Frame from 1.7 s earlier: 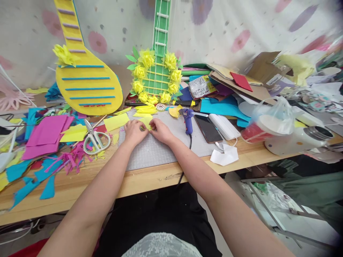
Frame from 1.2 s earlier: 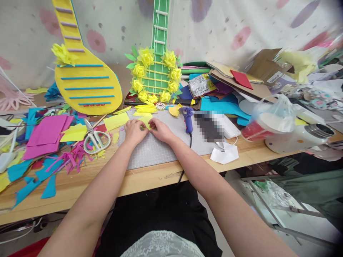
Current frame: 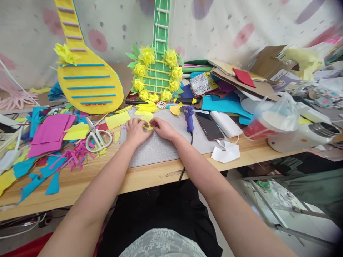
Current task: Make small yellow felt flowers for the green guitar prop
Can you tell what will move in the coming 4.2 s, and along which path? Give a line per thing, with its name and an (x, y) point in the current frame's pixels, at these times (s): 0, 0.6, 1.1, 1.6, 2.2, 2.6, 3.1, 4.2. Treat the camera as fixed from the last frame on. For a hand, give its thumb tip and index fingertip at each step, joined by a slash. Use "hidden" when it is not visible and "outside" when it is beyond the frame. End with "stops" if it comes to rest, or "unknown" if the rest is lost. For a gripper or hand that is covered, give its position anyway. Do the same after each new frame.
left hand: (152, 130)/(148, 127) (143, 128)/(147, 127) (138, 128)/(144, 120) (141, 129)/(148, 121) (145, 123)/(145, 124) (138, 126)/(143, 121) (139, 125)/(143, 121) (141, 127)/(142, 125)
right hand: (156, 128)/(150, 125) (154, 129)/(149, 126) (160, 122)/(156, 116) (165, 120)/(164, 114) (160, 124)/(152, 118) (140, 130)/(142, 123) (149, 127)/(145, 128) (149, 126)/(147, 128)

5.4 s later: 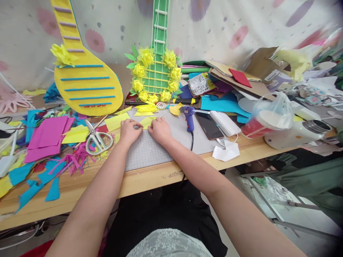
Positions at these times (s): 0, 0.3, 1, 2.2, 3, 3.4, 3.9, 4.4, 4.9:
small yellow felt piece: (145, 124) (146, 123) (147, 123) (149, 124) stops
left hand: (141, 127)/(142, 127) (142, 127)/(142, 127) (143, 127)/(144, 125) (139, 129)/(143, 125) (147, 130)/(150, 130) (150, 130)/(151, 130) (150, 129)/(151, 124) stops
right hand: (150, 126)/(151, 127) (149, 126)/(151, 127) (149, 126)/(153, 125) (156, 127)/(155, 121) (161, 126)/(157, 119) (158, 128)/(153, 123) (157, 129)/(153, 125) (154, 129)/(152, 125) (154, 130)/(152, 125)

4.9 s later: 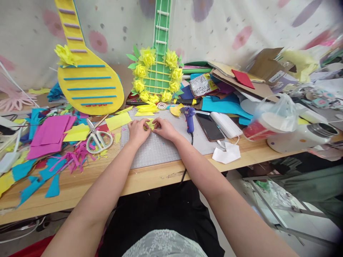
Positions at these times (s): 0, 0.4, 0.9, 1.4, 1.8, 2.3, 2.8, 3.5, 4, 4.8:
left hand: (149, 129)/(150, 122) (149, 129)/(150, 128) (154, 130)/(151, 129) (151, 130)/(150, 129) (142, 129)/(149, 128) (141, 128)/(144, 121) (145, 128)/(146, 129) (145, 126)/(144, 128) (145, 125)/(143, 128) (145, 126)/(148, 125)
right hand: (154, 130)/(152, 125) (153, 131)/(153, 129) (159, 127)/(153, 125) (156, 129)/(152, 125) (156, 129)/(152, 126) (152, 131)/(148, 128) (159, 126)/(152, 124) (157, 126)/(154, 121) stops

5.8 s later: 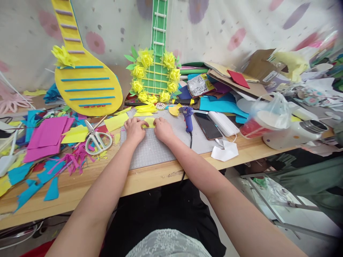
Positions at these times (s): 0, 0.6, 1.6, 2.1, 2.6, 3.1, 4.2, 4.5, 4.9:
small yellow felt piece: (150, 124) (150, 123) (152, 127) (147, 122) (146, 125) (150, 124) (145, 128) stops
left hand: (141, 127)/(148, 127) (137, 124)/(142, 119) (155, 123)/(154, 120) (142, 119)/(144, 117) (142, 124)/(146, 117) (143, 133)/(147, 119) (137, 133)/(139, 125) (137, 134)/(141, 125) (140, 129)/(138, 125)
right hand: (157, 125)/(154, 124) (164, 121)/(161, 118) (165, 120)/(163, 116) (165, 119)/(163, 116) (148, 131)/(150, 123) (157, 125)/(152, 124) (154, 129)/(151, 129) (153, 130)/(149, 128) (151, 128)/(151, 125)

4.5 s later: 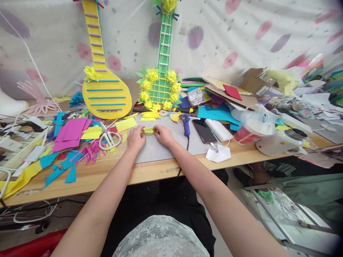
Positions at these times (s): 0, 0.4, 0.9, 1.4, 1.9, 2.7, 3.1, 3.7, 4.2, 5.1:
left hand: (142, 135)/(146, 128) (145, 132)/(144, 128) (144, 132)/(142, 127) (143, 133)/(142, 127) (145, 133)/(148, 133) (145, 133)/(147, 132) (143, 133)/(144, 126) (146, 127)/(144, 126) unknown

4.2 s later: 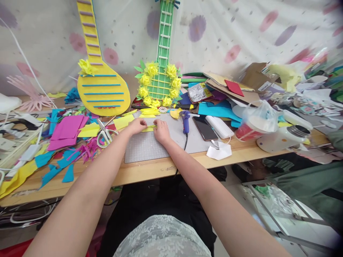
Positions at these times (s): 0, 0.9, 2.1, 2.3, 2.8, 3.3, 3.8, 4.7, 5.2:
right hand: (156, 128)/(154, 123) (156, 128)/(153, 125) (154, 130)/(151, 130) (151, 131)/(150, 131) (152, 125)/(155, 119) (152, 123)/(156, 121) (153, 124)/(157, 121) (153, 123)/(158, 121) (154, 121)/(160, 119)

